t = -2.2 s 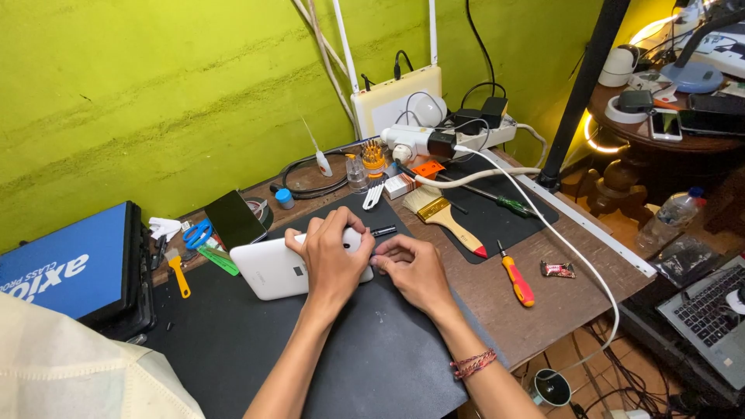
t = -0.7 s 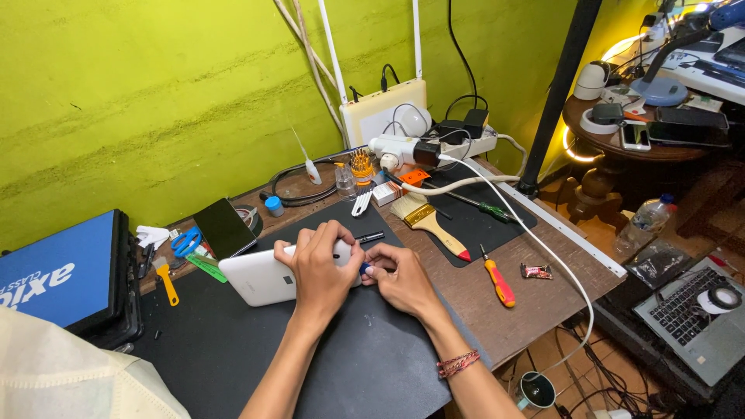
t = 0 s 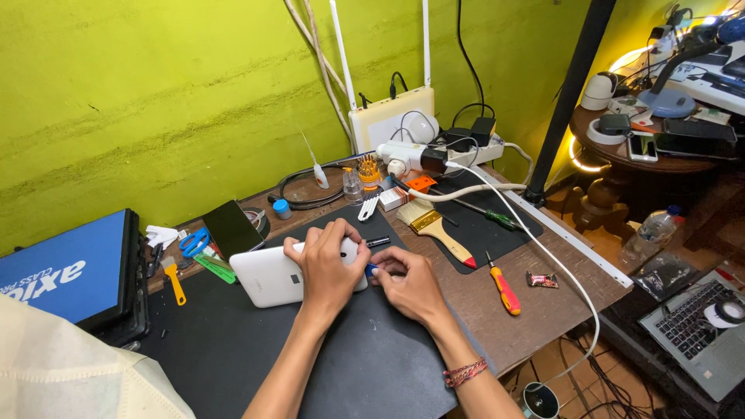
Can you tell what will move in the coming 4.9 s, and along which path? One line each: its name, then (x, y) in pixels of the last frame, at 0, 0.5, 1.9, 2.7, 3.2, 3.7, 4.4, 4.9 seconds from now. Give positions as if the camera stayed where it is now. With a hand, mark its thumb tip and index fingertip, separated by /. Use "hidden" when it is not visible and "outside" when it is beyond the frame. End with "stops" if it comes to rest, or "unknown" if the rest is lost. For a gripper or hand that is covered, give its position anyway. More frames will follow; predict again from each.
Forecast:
right hand: (373, 272)/(369, 262) (372, 272)/(370, 265) (375, 274)/(369, 271) (376, 277)/(373, 277) (375, 270)/(373, 269) (374, 274)/(368, 260) (367, 279)/(376, 268) (368, 279)/(378, 274)

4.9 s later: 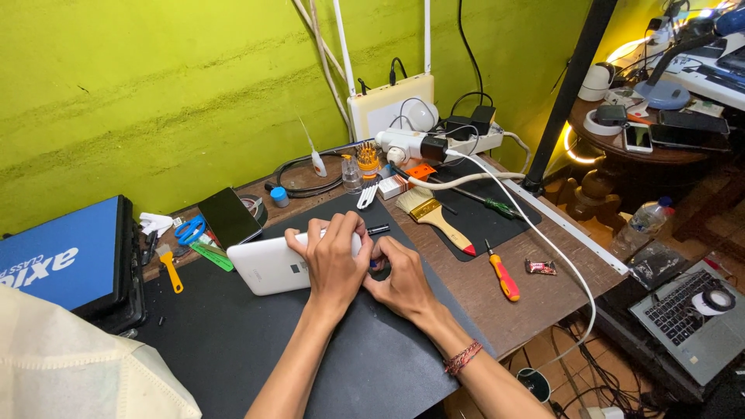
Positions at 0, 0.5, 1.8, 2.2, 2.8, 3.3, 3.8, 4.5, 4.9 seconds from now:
white tablet: (292, 263) (296, 272) (356, 245) (350, 246) (348, 232) (344, 231) (336, 232) (337, 238) (330, 242)
blue opening pick: (372, 264) (375, 266) (361, 203) (358, 208) (353, 192) (359, 191) (340, 182) (342, 191) (333, 195)
left hand: (359, 233)/(358, 239) (368, 240)/(361, 243) (296, 215)/(301, 214) (336, 205)/(335, 207) (326, 182)/(312, 186) (325, 197)/(308, 184) (327, 197)/(312, 184) (327, 203)/(312, 192) (326, 205)/(309, 198)
right hand: (365, 271)/(376, 266) (365, 278)/(371, 257) (357, 231)/(368, 213) (347, 235)/(366, 220) (348, 224)/(365, 207) (350, 222)/(368, 204) (342, 185)/(341, 170) (345, 184)/(349, 192) (340, 188)/(339, 194)

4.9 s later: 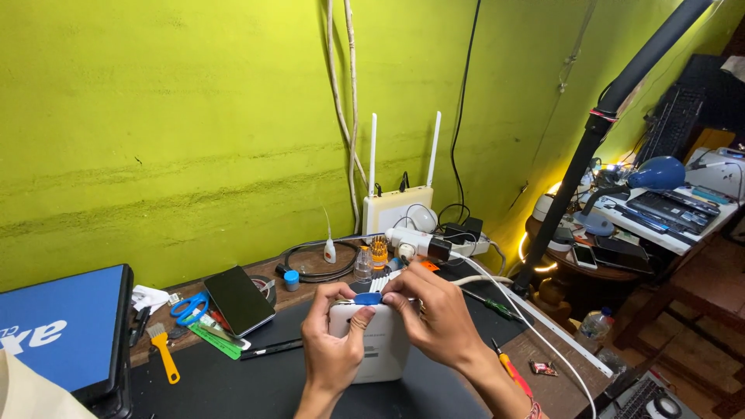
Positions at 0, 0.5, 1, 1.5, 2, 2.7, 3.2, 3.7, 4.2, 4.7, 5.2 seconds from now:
blue opening pick: (383, 299) (382, 301) (380, 302) (383, 301) (381, 299) (389, 329) (412, 301) (398, 280) (377, 295) stops
right hand: (389, 294)/(388, 299) (391, 293)/(390, 302) (384, 293)/(387, 299) (384, 304)/(378, 299) (372, 310)/(374, 298) (407, 326)/(388, 328) (423, 298)/(419, 301) (403, 276)/(404, 293) (385, 295)/(388, 298) (382, 296)/(383, 297) (387, 291)/(381, 297)

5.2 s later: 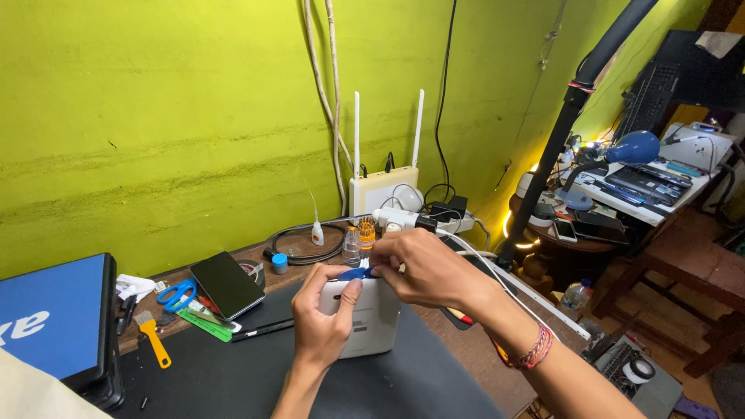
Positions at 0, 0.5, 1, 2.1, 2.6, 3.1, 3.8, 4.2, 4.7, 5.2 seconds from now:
right hand: (380, 267)/(374, 274) (389, 268)/(388, 278) (386, 286)/(382, 278) (377, 280)/(369, 271) (379, 273)/(379, 269) (385, 266)/(390, 268) (384, 274)/(388, 280) (385, 275)/(384, 278) (392, 278)/(388, 286) (381, 268)/(384, 273)

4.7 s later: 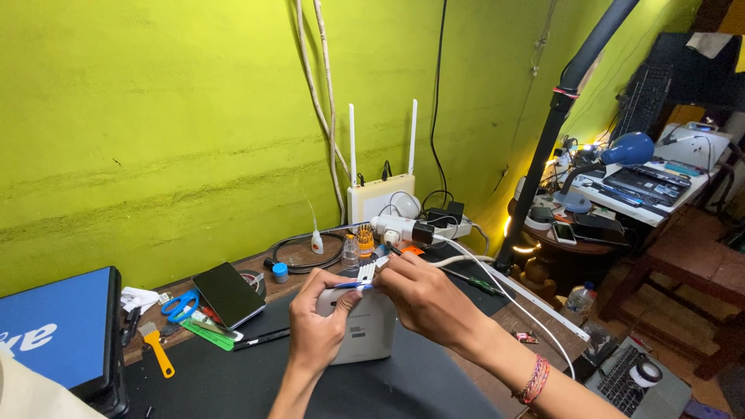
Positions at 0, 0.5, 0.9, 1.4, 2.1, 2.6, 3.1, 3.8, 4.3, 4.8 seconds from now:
blue opening pick: (367, 286) (372, 275) (386, 249) (390, 277) (390, 278) (373, 282) (372, 276) (372, 267) hidden hidden
right hand: (387, 282)/(384, 289) (377, 272)/(380, 277) (393, 246)/(389, 253) (396, 275)/(395, 278) (399, 278)/(406, 282) (403, 272)/(401, 278) (408, 273)/(389, 277) (377, 264)/(392, 273) (394, 270)/(398, 271) (397, 280)/(388, 277)

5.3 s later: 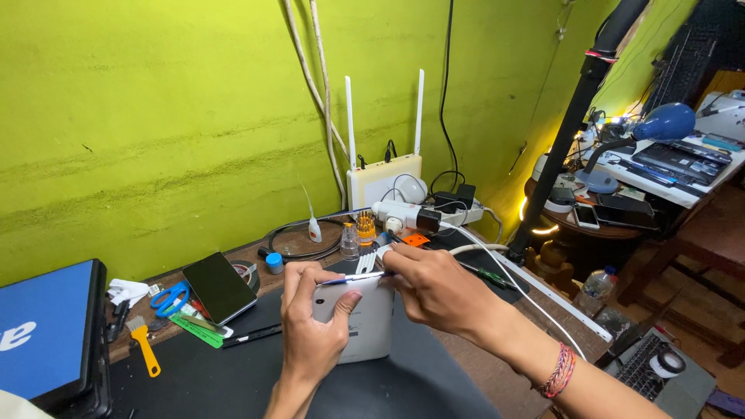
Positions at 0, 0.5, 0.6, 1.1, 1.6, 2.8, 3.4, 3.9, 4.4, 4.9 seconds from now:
blue opening pick: (334, 282) (338, 282) (340, 280) (350, 292) (350, 287) (365, 287) (363, 288) (360, 281) stops
left hand: (353, 288)/(339, 281) (355, 295)/(342, 282) (354, 295)/(341, 281) (349, 290)/(346, 285) (336, 285)/(346, 284) (350, 284)/(359, 279) (339, 287)/(359, 283) (357, 284)/(355, 268) (354, 279)/(356, 285) (353, 275)/(351, 282)
right hand: (391, 275)/(398, 280) (395, 277)/(378, 270) (395, 276)/(374, 268) (394, 273)/(388, 273) (389, 278)/(386, 272) (388, 278)/(393, 277) (390, 277)/(391, 278) (386, 278)/(387, 274) (392, 278)/(384, 279) (399, 273)/(383, 282)

